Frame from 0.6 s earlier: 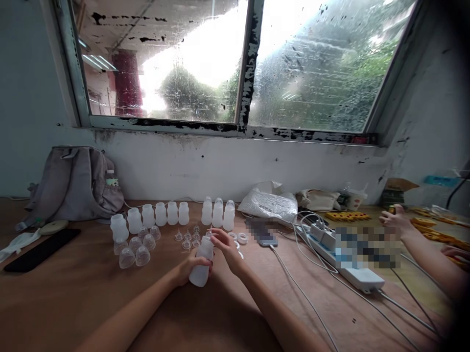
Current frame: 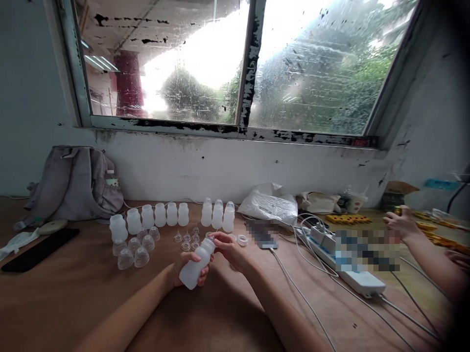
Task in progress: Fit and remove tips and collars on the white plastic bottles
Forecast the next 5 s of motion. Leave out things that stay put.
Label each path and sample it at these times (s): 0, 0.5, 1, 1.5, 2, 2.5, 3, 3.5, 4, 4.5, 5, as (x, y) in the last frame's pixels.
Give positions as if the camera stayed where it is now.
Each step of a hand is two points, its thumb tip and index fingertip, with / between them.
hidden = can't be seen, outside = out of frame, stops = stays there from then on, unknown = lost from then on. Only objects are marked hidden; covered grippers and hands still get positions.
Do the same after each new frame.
white plastic baby bottle: (193, 270) (193, 270) (193, 270) (194, 276) (194, 274) (195, 275) (200, 246) (205, 242) (209, 244) (214, 236) (209, 241)
white collar with clear tip: (209, 245) (209, 246) (210, 247) (213, 254) (212, 251) (212, 254) (190, 232) (188, 236) (194, 231) (197, 231) (191, 240)
left hand: (199, 259)/(211, 261) (199, 260)/(211, 263) (199, 260)/(210, 264) (201, 268)/(213, 272) (201, 264)/(212, 269) (202, 265)/(214, 270) (203, 245)/(202, 233) (192, 226)/(196, 227) (202, 224)/(202, 225) (190, 231)/(190, 229) (147, 251)/(149, 246)
right hand: (215, 241)/(210, 237) (218, 239)/(213, 236) (217, 238)/(213, 239) (214, 238)/(223, 247) (217, 238)/(223, 249) (215, 240)/(222, 248) (207, 250)/(206, 241) (207, 248)/(208, 236) (216, 236)/(212, 244) (219, 232)/(218, 233) (214, 238)/(215, 235)

